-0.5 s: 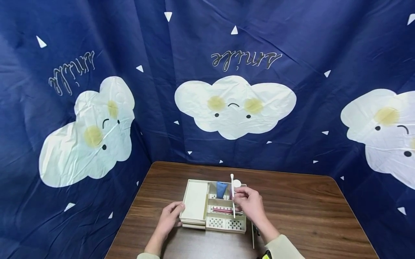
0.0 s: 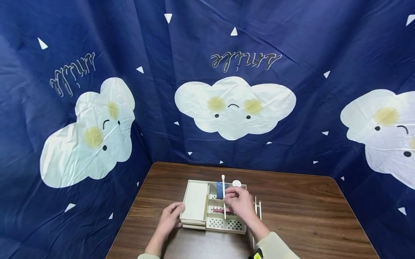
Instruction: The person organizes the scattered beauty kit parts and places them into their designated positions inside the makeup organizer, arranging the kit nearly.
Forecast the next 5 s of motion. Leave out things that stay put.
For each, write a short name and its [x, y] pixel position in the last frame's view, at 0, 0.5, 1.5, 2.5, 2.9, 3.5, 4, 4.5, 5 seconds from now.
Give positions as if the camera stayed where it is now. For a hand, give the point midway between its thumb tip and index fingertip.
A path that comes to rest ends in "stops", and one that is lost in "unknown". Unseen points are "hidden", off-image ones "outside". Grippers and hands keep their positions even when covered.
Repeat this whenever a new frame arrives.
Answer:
white makeup brush with rounded white tip: [224, 196] [216, 201] [207, 201] [205, 201] stops
right hand: [220, 197] [211, 201] [202, 202] [199, 202] [200, 201] [206, 202] [212, 200] [220, 200] [232, 201]

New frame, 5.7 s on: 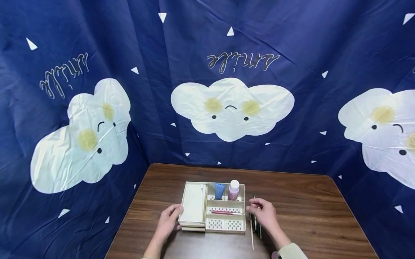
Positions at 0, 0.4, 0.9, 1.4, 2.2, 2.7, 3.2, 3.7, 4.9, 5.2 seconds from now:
white makeup brush with flat beige tip: [259, 219] [259, 219] [259, 219] [259, 219] [263, 220] [263, 219] [264, 219] [265, 215] [260, 204] [258, 202]
right hand: [243, 206] [246, 209] [249, 214] [252, 216] [259, 218] [258, 217] [261, 216] [261, 212] [255, 201] [253, 199]

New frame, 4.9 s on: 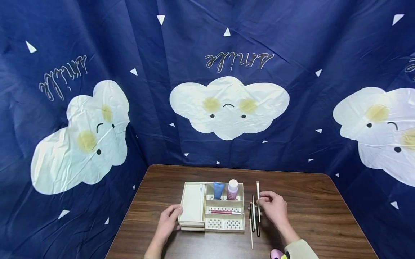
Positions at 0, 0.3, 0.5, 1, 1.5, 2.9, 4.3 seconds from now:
white makeup brush with flat beige tip: [259, 201] [257, 200] [255, 200] [250, 198] [242, 199] [220, 204] [203, 202]
right hand: [254, 200] [252, 198] [251, 197] [245, 195] [238, 195] [216, 201] [196, 199]

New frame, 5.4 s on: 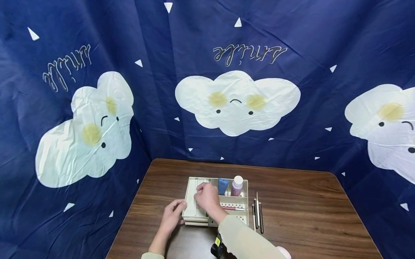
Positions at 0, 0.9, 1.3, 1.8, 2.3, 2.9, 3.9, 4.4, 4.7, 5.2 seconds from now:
right hand: [192, 194] [186, 195] [186, 196] [189, 193] [192, 192] [201, 192] [226, 194] [240, 198] [245, 201] [251, 206]

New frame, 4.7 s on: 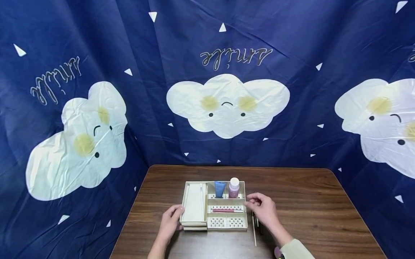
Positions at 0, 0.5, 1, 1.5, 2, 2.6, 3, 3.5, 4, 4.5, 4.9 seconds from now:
black makeup brush: [259, 218] [259, 218] [259, 218] [260, 218] [261, 219] [262, 218] [261, 216] [256, 211] [250, 208] [243, 207] [232, 205]
right hand: [242, 202] [248, 207] [254, 212] [256, 218] [256, 219] [257, 219] [257, 216] [252, 212] [245, 209] [237, 207] [227, 206]

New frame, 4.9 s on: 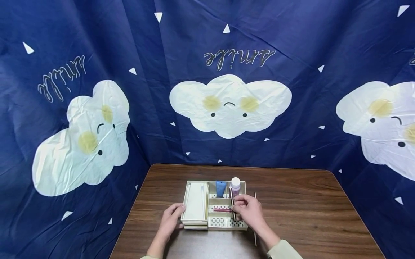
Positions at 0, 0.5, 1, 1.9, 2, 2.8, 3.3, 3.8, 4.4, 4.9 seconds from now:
black makeup brush: [233, 204] [219, 204] [208, 203] [193, 202] [193, 202] [190, 203] stops
right hand: [228, 205] [213, 204] [203, 204] [188, 203] [188, 204] [183, 205] [183, 203] [188, 199] [198, 201] [210, 198]

